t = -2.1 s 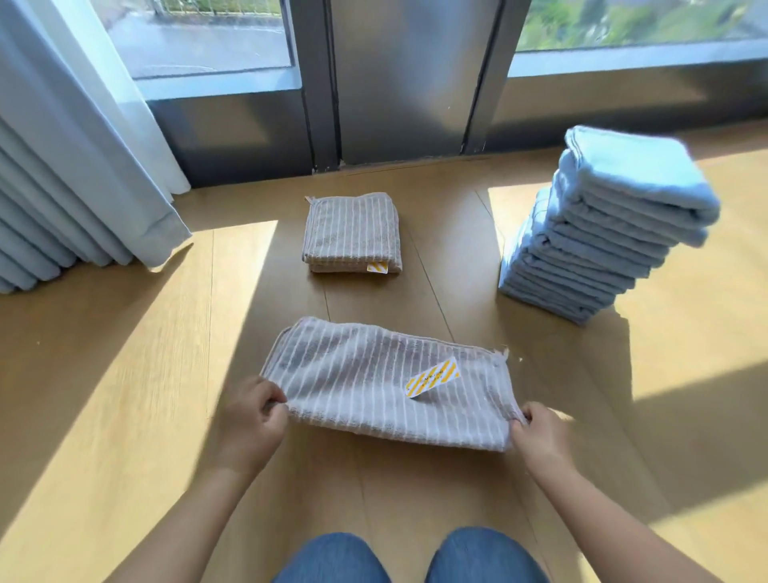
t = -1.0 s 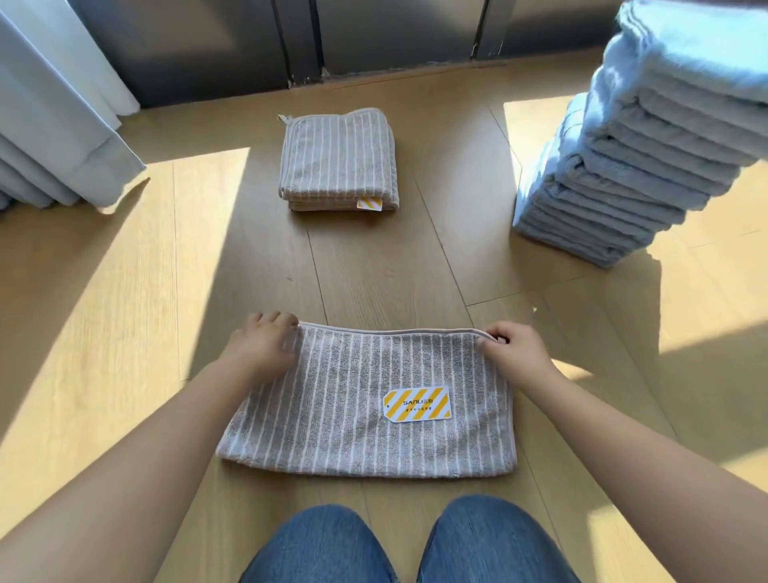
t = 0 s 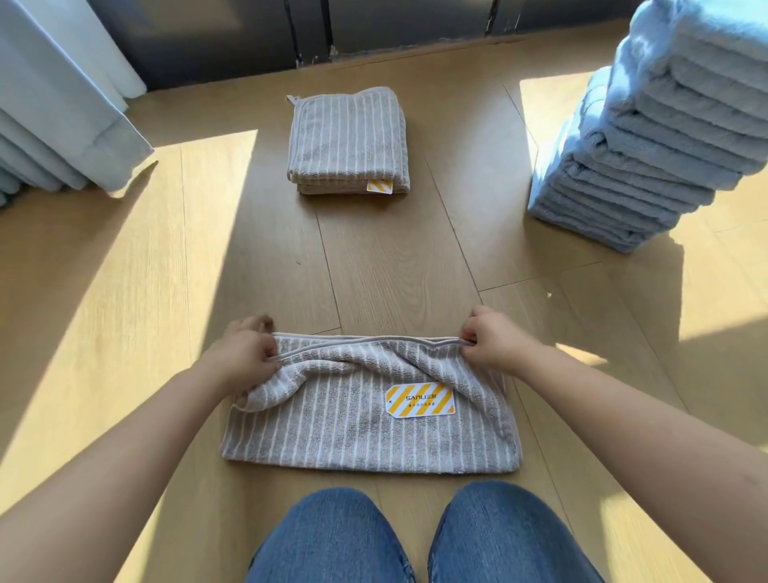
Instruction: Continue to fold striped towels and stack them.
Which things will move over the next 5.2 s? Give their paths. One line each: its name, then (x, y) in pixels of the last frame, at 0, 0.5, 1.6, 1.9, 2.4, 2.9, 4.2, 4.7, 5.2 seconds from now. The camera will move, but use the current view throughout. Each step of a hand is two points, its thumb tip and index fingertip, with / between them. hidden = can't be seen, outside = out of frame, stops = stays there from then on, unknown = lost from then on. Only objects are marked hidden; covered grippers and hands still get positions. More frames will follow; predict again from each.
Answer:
gray striped towel with yellow tag: (372, 406) (384, 412) (409, 208) (412, 267) (421, 213) (409, 349) (394, 333) (361, 361) (371, 352)
left hand: (278, 358)/(272, 363) (284, 377)/(278, 375) (259, 177)/(250, 169) (276, 218)/(250, 229) (256, 207)/(257, 209) (317, 396)/(309, 407) (437, 379)/(445, 392) (288, 420)/(289, 420) (382, 339)/(369, 299)
right hand: (464, 344)/(466, 354) (485, 353)/(495, 366) (593, 180)/(578, 177) (583, 199)/(565, 197) (600, 200)/(587, 196) (532, 352)/(526, 341) (483, 259)/(477, 253) (350, 295)/(349, 281) (384, 340)/(385, 298)

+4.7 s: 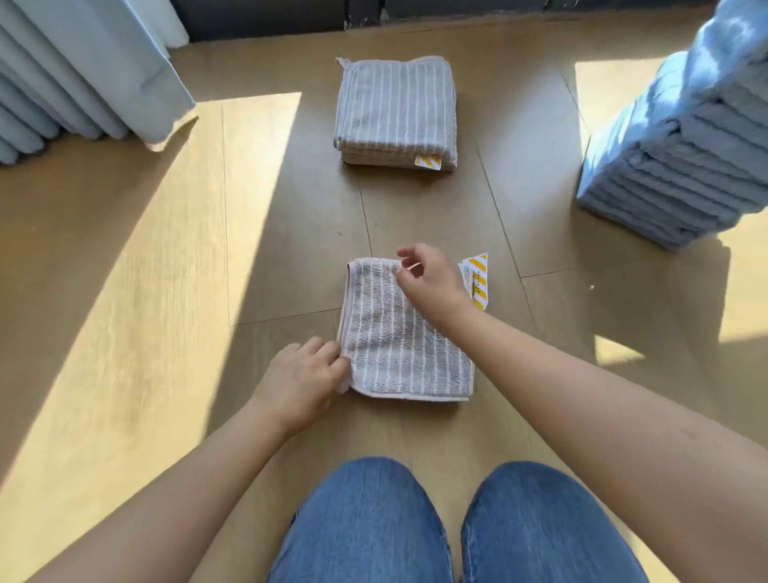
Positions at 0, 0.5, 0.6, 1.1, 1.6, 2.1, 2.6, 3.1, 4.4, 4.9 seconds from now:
gray striped towel with yellow tag: (402, 337) (418, 326) (418, 323) (422, 323) (421, 333) (419, 338) (417, 338) (420, 336) (419, 331) (432, 333)
left hand: (327, 388)/(327, 388) (424, 317)/(412, 276) (423, 308)/(405, 266) (394, 294)/(374, 253) (368, 358)/(349, 326) (351, 373)/(346, 376) (358, 362)/(348, 375) (359, 345)/(341, 334) (350, 323)/(332, 315) (368, 354)/(365, 342)
right hand: (398, 269)/(395, 255) (432, 317)/(428, 276) (422, 307)/(427, 272) (435, 318)/(452, 280) (463, 370)/(467, 336) (456, 387)/(464, 349) (456, 386)/(463, 347) (458, 382)/(466, 342) (450, 379)/(461, 345) (460, 368)/(462, 361)

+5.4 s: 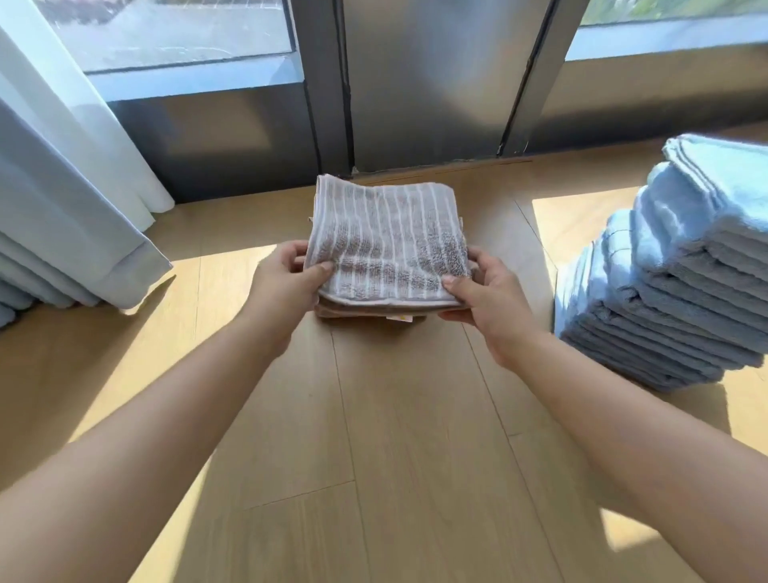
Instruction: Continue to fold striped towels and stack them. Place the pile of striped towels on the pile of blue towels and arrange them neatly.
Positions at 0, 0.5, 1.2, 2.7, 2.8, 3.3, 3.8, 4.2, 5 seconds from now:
gray striped towel with yellow tag: (386, 244) (368, 249) (397, 381) (418, 395) stops
pile of folded blue towels: (672, 282) (672, 282) (672, 282) (672, 282) (672, 282) (666, 299) (635, 284) (533, 277) (515, 245)
folded blue towel: (726, 180) (726, 180) (726, 180) (726, 180) (726, 180) (717, 215) (667, 203) (540, 199) (499, 196)
left hand: (330, 259)/(328, 243) (319, 287)/(316, 286) (343, 420)/(346, 419) (456, 342)/(442, 310) (530, 325)/(510, 294) (604, 344)/(586, 319) (546, 332)/(528, 325) (472, 323)/(450, 319) (389, 231)/(392, 228)
right hand: (442, 277)/(448, 246) (400, 277)/(419, 270) (439, 417)/(460, 403) (599, 423)/(628, 404) (648, 414)/(686, 396) (669, 368)/(674, 354) (628, 347)/(631, 334) (529, 341)/(532, 342) (568, 309)/(553, 300)

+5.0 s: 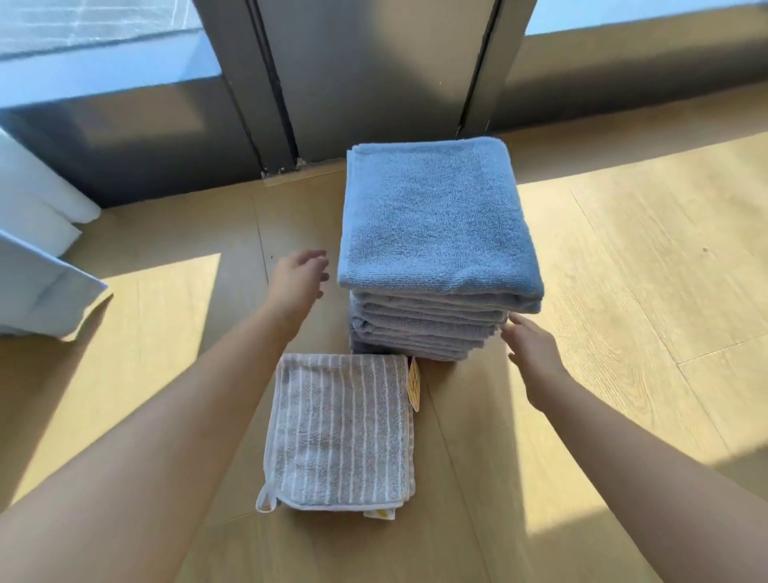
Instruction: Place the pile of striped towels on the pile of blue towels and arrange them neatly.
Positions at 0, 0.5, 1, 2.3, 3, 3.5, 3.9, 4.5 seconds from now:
gray striped towel with yellow tag: (342, 430) (342, 430) (342, 430) (342, 430) (341, 428) (279, 472) (84, 296) outside
pile of folded striped towels: (366, 511) (366, 511) (366, 511) (366, 511) (358, 512) (309, 581) (217, 455) (460, 136)
folded blue towel: (434, 220) (429, 222) (435, 212) (444, 220) (449, 208) stops
left hand: (320, 263)/(328, 254) (388, 200)/(371, 162) (381, 205)/(378, 186) (352, 207)/(361, 230) (323, 418)/(300, 424) (258, 470)/(266, 479) outside/(128, 319) outside
right hand: (501, 330)/(490, 317) (483, 209)/(493, 212) (486, 208)/(490, 215) (511, 215)/(497, 241) (355, 431)/(385, 418) (305, 466)/(326, 420) (193, 305)/(233, 243) outside

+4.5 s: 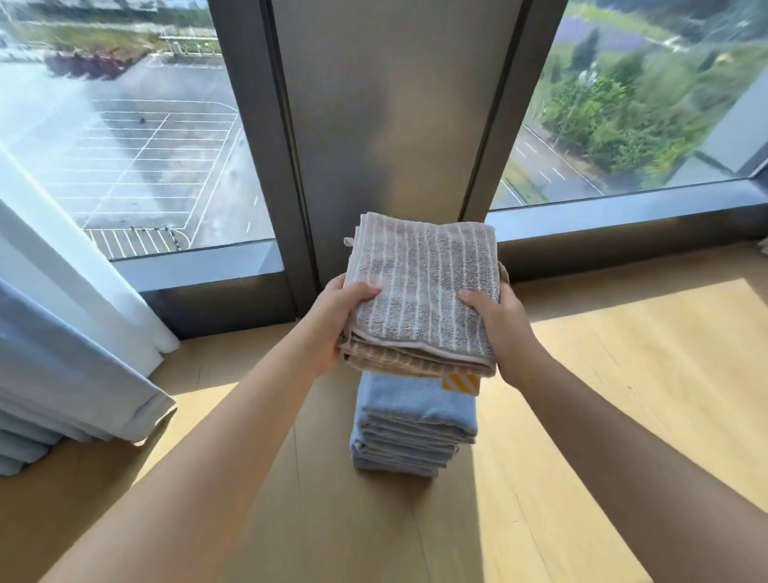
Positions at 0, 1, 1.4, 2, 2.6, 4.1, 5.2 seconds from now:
gray striped towel with yellow tag: (424, 288) (423, 356) (420, 354) (420, 354) (407, 345) (524, 297) (588, 291)
pile of folded striped towels: (410, 363) (414, 415) (412, 418) (412, 418) (401, 408) (524, 349) (586, 336)
pile of folded blue towels: (408, 433) (408, 433) (408, 433) (408, 433) (405, 446) (519, 400) (561, 394)
folded blue towel: (416, 400) hidden hidden hidden hidden (517, 374) (564, 365)
left hand: (383, 289)/(377, 282) (374, 362)/(356, 350) (349, 358)/(339, 353) (306, 416)/(310, 411) (370, 460)/(361, 429) (504, 433)/(485, 419) (524, 431)/(522, 418)
right hand: (460, 291)/(463, 275) (494, 361)/(477, 376) (548, 418)/(533, 429) (475, 479)/(483, 439) (430, 472)/(435, 442) (537, 424)/(520, 409) (679, 343)/(680, 321)

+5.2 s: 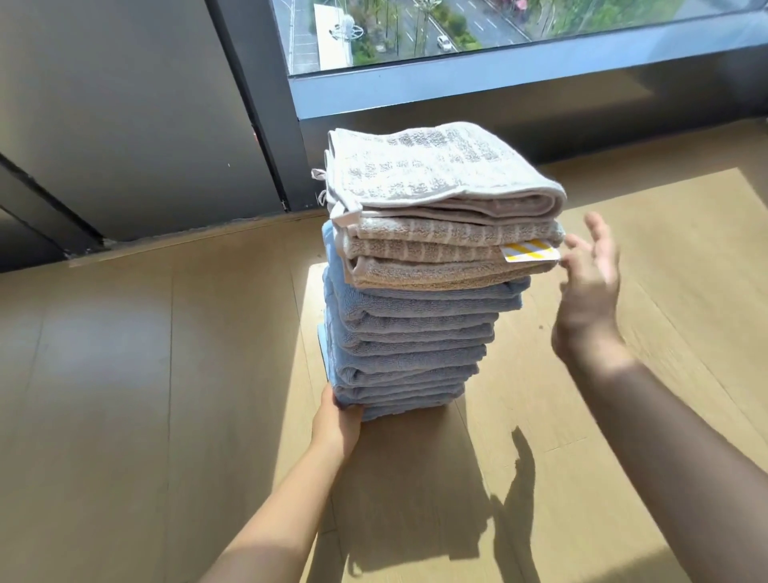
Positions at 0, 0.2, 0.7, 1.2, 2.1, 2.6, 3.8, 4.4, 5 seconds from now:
gray striped towel with yellow tag: (438, 172) (427, 171) (415, 177) (406, 189) (389, 83) (400, 63) stops
pile of folded striped towels: (442, 252) (443, 250) (392, 263) (386, 275) (374, 143) (398, 116) (420, 116) stops
pile of folded blue towels: (410, 345) (413, 345) (396, 349) (400, 349) (404, 221) (405, 223) (406, 214) stops
folded blue towel: (420, 301) (423, 299) (383, 306) (377, 307) (379, 172) (396, 157) (418, 164) stops
left hand: (356, 402)/(357, 383) (365, 406)/(347, 401) (365, 406)/(344, 377) (370, 402)/(347, 369) (378, 276)/(370, 263) (375, 279)/(351, 275) (357, 359)/(357, 324) (375, 308)/(354, 275) (387, 274)/(348, 245)
right hand: (560, 247)/(580, 210) (507, 123)/(528, 9) (397, 283)/(385, 189) (401, 305)/(377, 212) (387, 157)/(356, 86) (428, 110)/(443, 37) (436, 295)/(437, 246) (415, 372)/(419, 323) (449, 286)/(465, 254)

